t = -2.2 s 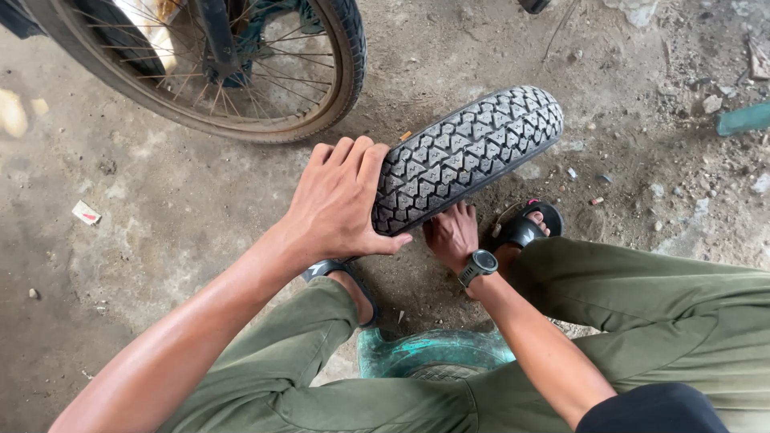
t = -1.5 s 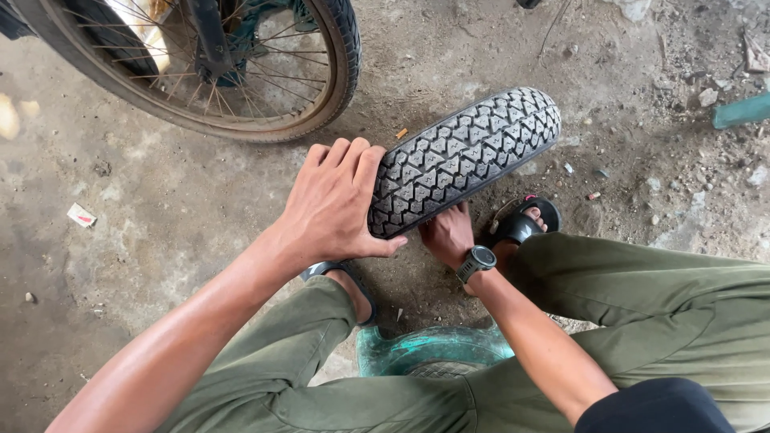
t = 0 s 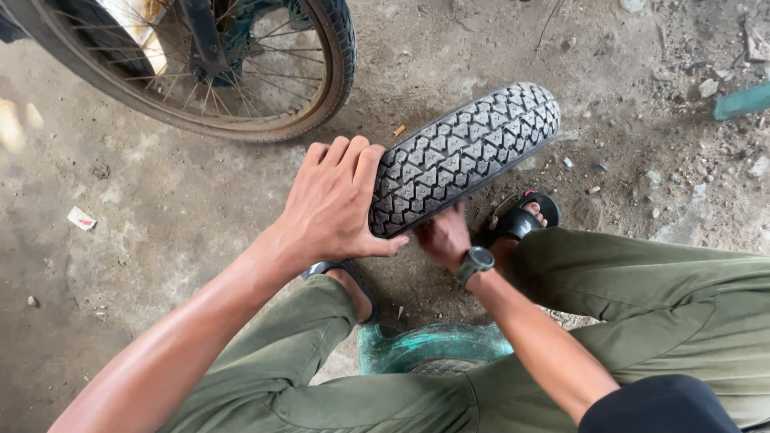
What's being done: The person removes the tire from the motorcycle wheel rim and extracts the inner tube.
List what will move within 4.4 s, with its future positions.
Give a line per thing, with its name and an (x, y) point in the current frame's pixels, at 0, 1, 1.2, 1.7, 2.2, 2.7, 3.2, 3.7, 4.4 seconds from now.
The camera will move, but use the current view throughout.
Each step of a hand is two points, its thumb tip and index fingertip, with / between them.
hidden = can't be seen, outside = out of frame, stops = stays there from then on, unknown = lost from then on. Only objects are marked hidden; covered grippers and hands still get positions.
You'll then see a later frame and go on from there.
right hand: (421, 226)/(418, 220) (420, 227)/(414, 220) (412, 232)/(408, 232) (418, 228)/(411, 223) (422, 228)/(416, 225) (427, 227)/(422, 223) (428, 229)/(422, 212) (418, 231)/(414, 222) (421, 235)/(414, 219)

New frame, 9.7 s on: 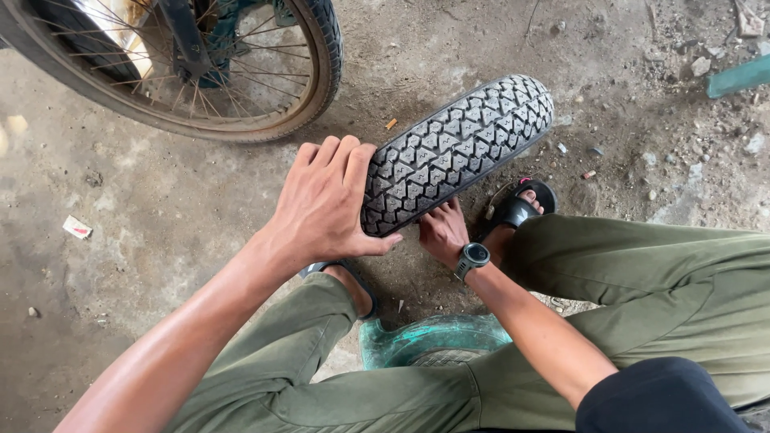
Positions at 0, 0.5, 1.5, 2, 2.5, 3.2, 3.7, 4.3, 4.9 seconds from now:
small wheel with black treaded tire: (454, 154) (455, 153) (457, 157) (460, 157) (457, 161) (461, 157) (416, 164) (430, 161) (428, 155)
small metal tool: hidden hidden hidden hidden hidden (445, 208) (405, 217) hidden hidden
left hand: (392, 240)/(371, 151) (393, 241)/(372, 151) (394, 243)/(373, 154) (396, 243)/(379, 151) (398, 245)/(376, 156) (400, 240)/(383, 133) (415, 199)/(397, 107) (419, 214)/(411, 115) (400, 220)/(389, 127)
right hand: (427, 221)/(416, 210) (427, 227)/(416, 211) (415, 229)/(408, 220) (415, 225)/(405, 215) (417, 230)/(409, 219) (448, 213)/(437, 208) (409, 229)/(403, 216) (391, 225)/(398, 223) (364, 239)/(375, 250)

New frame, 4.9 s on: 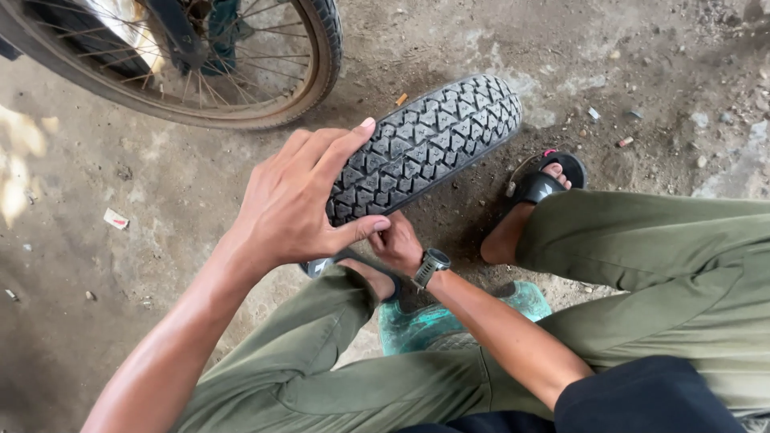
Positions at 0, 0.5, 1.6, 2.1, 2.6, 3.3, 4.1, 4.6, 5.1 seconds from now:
small wheel with black treaded tire: (413, 152) (392, 151) (398, 157) (398, 162) (399, 160) (393, 162) (354, 171) (346, 160) (338, 160)
left hand: (386, 222)/(369, 124) (361, 224)/(341, 129) (359, 231)/(341, 137) (358, 235)/(341, 145) (361, 234)/(341, 144) (355, 229)/(336, 138) (346, 174)/(319, 93) (352, 158)/(318, 80) (340, 169)/(302, 91)
right hand: (372, 229)/(383, 240) (361, 226)/(356, 209) (370, 222)/(364, 218) (364, 222)/(361, 223) (356, 226)/(358, 230) (367, 228)/(358, 224) (357, 232)/(343, 209) (361, 224)/(343, 201) (355, 227)/(338, 203)

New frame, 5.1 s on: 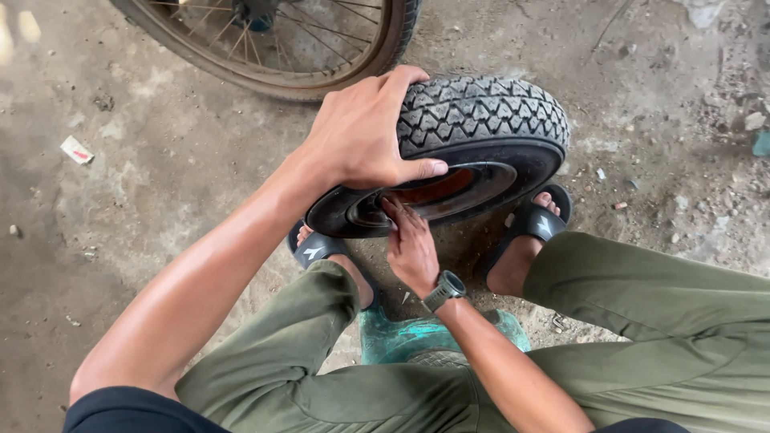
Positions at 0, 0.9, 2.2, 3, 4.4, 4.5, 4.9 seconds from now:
small wheel with black treaded tire: (439, 159) (452, 153) (458, 155) (460, 162) stops
small metal tool: (391, 223) (394, 205) (390, 205) (393, 209) (386, 211) (385, 214) (392, 215)
left hand: (442, 169)/(422, 78) (429, 176)/(414, 83) (430, 179)/(418, 86) (430, 186)/(420, 92) (430, 187)/(418, 94) (430, 190)/(418, 95) (429, 194)/(419, 98)

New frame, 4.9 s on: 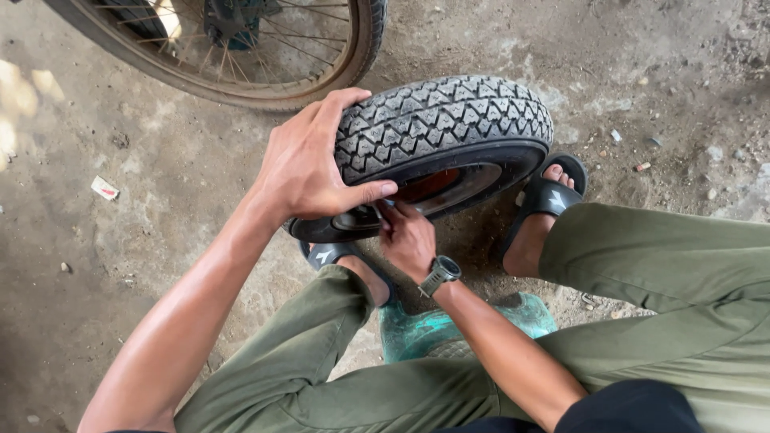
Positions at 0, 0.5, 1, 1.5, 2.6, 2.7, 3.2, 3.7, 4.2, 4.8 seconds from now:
left hand: (391, 188)/(367, 93) (391, 191)/(366, 97) (393, 193)/(368, 97) (393, 193)/(367, 98) (396, 196)/(369, 101) (395, 197)/(370, 100) (399, 201)/(374, 104) stops
right hand: (390, 223)/(376, 198) (393, 221)/(382, 200) (396, 218)/(385, 201) (397, 222)/(384, 200) (388, 229)/(379, 215) (391, 227)/(381, 221) (386, 233)/(379, 224) (388, 230)/(383, 220) (394, 224)/(387, 217) (388, 231)/(381, 223)

